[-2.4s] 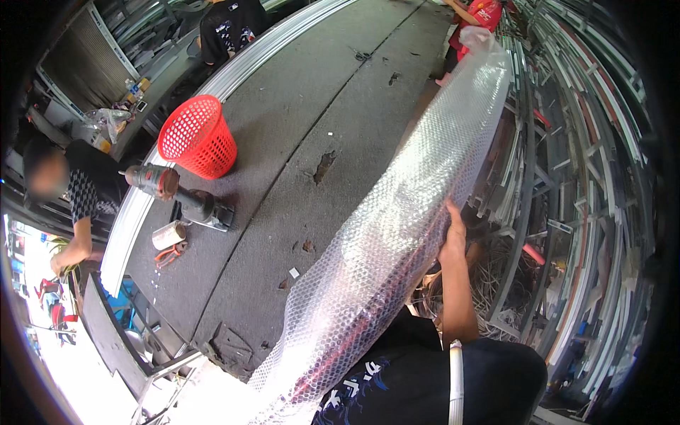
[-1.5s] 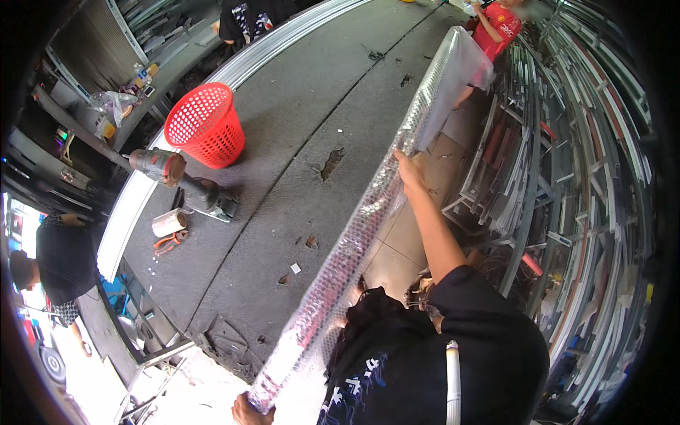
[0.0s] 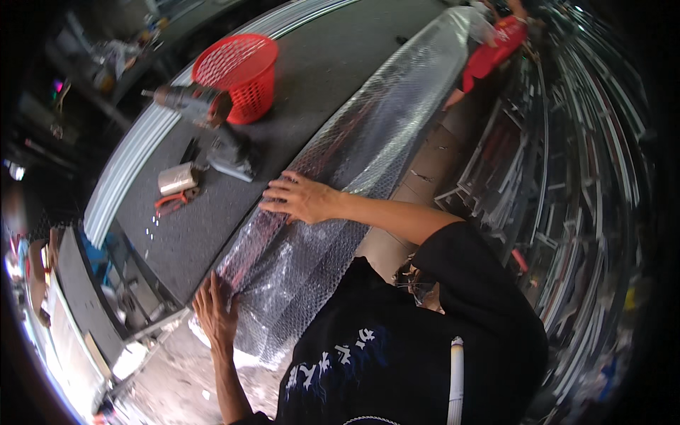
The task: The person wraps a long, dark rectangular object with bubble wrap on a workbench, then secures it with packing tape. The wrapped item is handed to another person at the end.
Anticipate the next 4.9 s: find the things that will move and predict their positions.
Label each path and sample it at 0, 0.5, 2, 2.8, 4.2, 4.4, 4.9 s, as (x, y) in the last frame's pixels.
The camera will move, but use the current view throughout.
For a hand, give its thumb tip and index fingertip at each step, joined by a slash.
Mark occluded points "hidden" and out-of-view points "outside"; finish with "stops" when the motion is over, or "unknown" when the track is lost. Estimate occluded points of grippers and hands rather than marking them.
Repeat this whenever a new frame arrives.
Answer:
long dark red object in bubble wrap: (329, 170) (326, 149) (293, 189) (310, 165) (341, 120) (356, 106) (363, 102)
left hand: (235, 299)/(212, 271) (236, 295)/(213, 270) (213, 270)/(196, 260) (221, 287)/(200, 266) (253, 231)/(237, 212) (274, 205)/(262, 178) (279, 245)/(268, 226)
right hand: (288, 222)/(263, 205) (288, 221)/(262, 195) (272, 195)/(254, 177) (298, 178)/(285, 153) (369, 117)/(367, 108) (392, 107)/(384, 97) (387, 98)/(386, 98)

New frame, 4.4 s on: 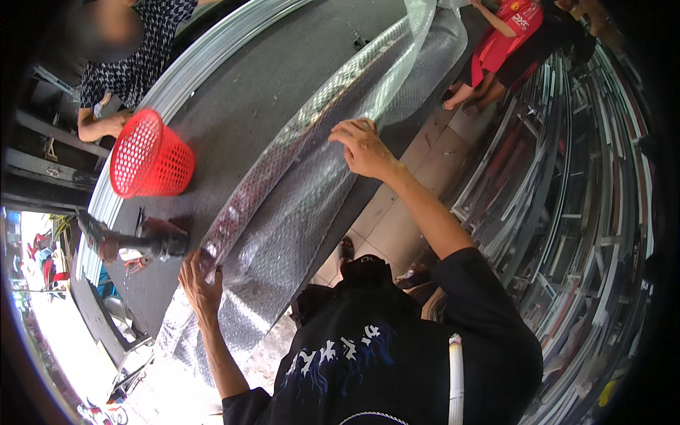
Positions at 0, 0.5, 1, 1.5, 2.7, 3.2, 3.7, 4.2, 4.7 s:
long dark red object in bubble wrap: (292, 159) (304, 150) (255, 220) (271, 209) (245, 259) (194, 272) (189, 304) (210, 299) (205, 307)
left hand: (215, 274)/(198, 253) (224, 307)/(210, 295) (202, 329)/(198, 328) (186, 342)/(185, 335) (220, 397)/(223, 395) (163, 341)/(144, 335) (197, 384)/(191, 382) (224, 387)/(224, 378) (171, 360)/(180, 368)
right hand: (343, 151)/(331, 140) (330, 147)/(328, 147) (352, 134)/(349, 132) (352, 117)/(350, 116) (338, 245)/(331, 245) (239, 158)/(242, 153) (214, 263)/(215, 257) (221, 341)/(205, 341) (205, 343)/(194, 339)

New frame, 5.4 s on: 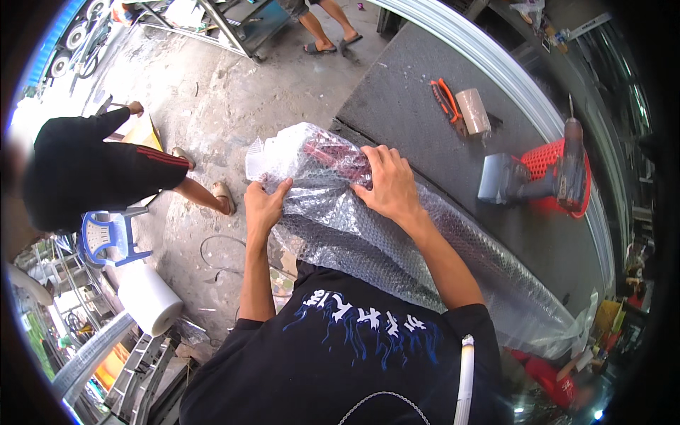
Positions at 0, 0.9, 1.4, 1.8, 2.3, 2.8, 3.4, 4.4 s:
long dark red object in bubble wrap: (436, 234) (454, 252) (472, 255) (469, 253) (460, 243) (443, 212) (443, 214) (427, 204)
left hand: (288, 179)/(276, 183) (246, 212)/(260, 208) (339, 274)/(345, 268) (357, 220)/(371, 185) (347, 197)/(369, 159) (259, 141)/(307, 126) (355, 201)/(392, 171) (267, 137)/(298, 108)
right hand: (356, 185)/(366, 147) (341, 255)/(345, 221) (378, 215)/(350, 190) (376, 195)/(363, 181) (434, 231)/(437, 216) (428, 197)/(435, 192) (431, 189)/(436, 188) (375, 193)/(395, 160)

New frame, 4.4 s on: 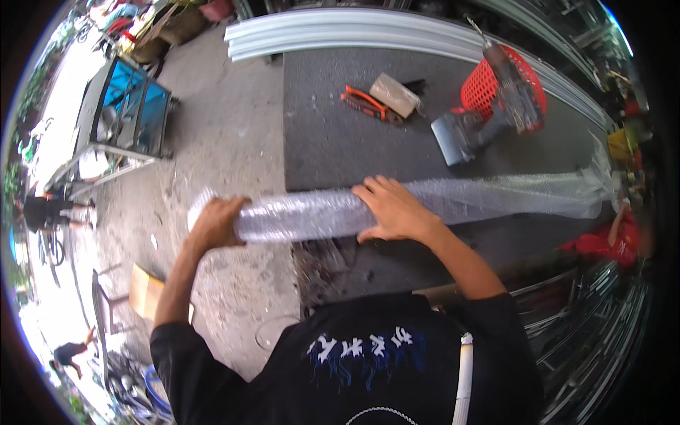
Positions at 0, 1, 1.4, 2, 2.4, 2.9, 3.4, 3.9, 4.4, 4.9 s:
long dark red object in bubble wrap: (409, 207) (302, 223) stops
roll of clear packing tape: (394, 95) (240, 210) (195, 274) (182, 246) (208, 270) (229, 284) (225, 295) (216, 302) (177, 249) (202, 213)
left hand: (245, 244)/(250, 204) (238, 248)/(250, 175) (205, 242)/(211, 247) (193, 192)/(186, 209) (202, 251)/(213, 234) (245, 252)/(244, 248) (234, 248)/(235, 249) (198, 196)/(201, 200) (165, 236)/(212, 243) (200, 211)/(229, 216)
right hand: (361, 229)/(358, 192) (237, 223)/(248, 219) (211, 275)/(222, 274) (203, 254)/(216, 259) (205, 257)/(226, 277) (221, 272)/(238, 297) (217, 305)/(248, 284) (248, 321)/(248, 290) (207, 282)/(215, 254) (237, 259)/(236, 259)

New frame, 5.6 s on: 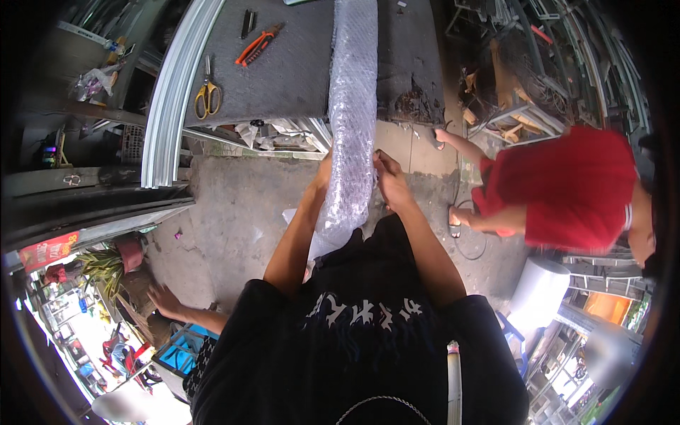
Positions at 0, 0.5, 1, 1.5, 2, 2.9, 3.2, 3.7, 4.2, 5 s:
long dark red object in bubble wrap: (355, 74) (356, 73) (362, 62) (358, 66) (357, 41) stops
roll of clear packing tape: hidden hidden (389, 162) (405, 162) (343, 160) (410, 162) (340, 147) (353, 144) (366, 142) (389, 160)
left hand: (352, 146)/(357, 146) (346, 169)/(351, 160) (367, 164)/(329, 149) (367, 177)/(377, 161) (313, 139)/(333, 125) (310, 147)/(327, 158) (348, 150)/(325, 141) (355, 142)/(362, 144) (359, 136)/(357, 142) (328, 143)/(342, 150)
right hand: (372, 156)/(367, 163) (353, 172)/(349, 142) (388, 177)/(378, 143) (419, 159)/(390, 138) (363, 152)/(348, 135) (408, 194)/(415, 133) (338, 184)/(341, 116) (357, 171)/(352, 152) (346, 155)/(355, 99) (384, 180)/(395, 140)

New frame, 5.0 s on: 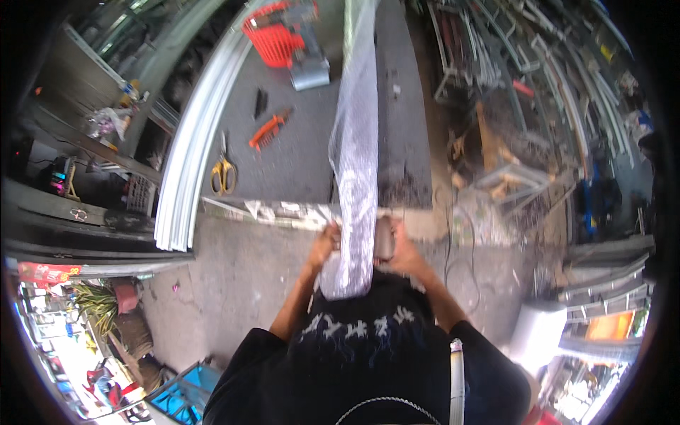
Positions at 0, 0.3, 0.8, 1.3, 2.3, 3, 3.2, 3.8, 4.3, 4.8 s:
roll of clear packing tape: (384, 238) (353, 235) (325, 235) hidden hidden hidden hidden hidden (324, 227) (328, 219)
lit cigarette: (457, 381) (457, 381) (457, 381) (436, 369) (424, 391) (432, 331) (411, 256) hidden hidden hidden
left hand: (330, 222)/(341, 227) (341, 232)/(345, 233) (308, 218)/(321, 218) (338, 224)/(354, 224) (355, 243)/(355, 230) (338, 233)/(349, 236) (332, 236)/(342, 237) (325, 249)/(329, 242) (315, 229)/(315, 224) (320, 223)/(322, 222)
right hand: (379, 256)/(389, 219) (347, 257)/(365, 205) (413, 315)/(445, 285) (454, 390)/(471, 370) (445, 356)/(462, 360) (438, 281)/(449, 282) (409, 252)/(411, 251) (379, 333)/(375, 339) (371, 318)/(364, 322) (378, 313)/(373, 319)

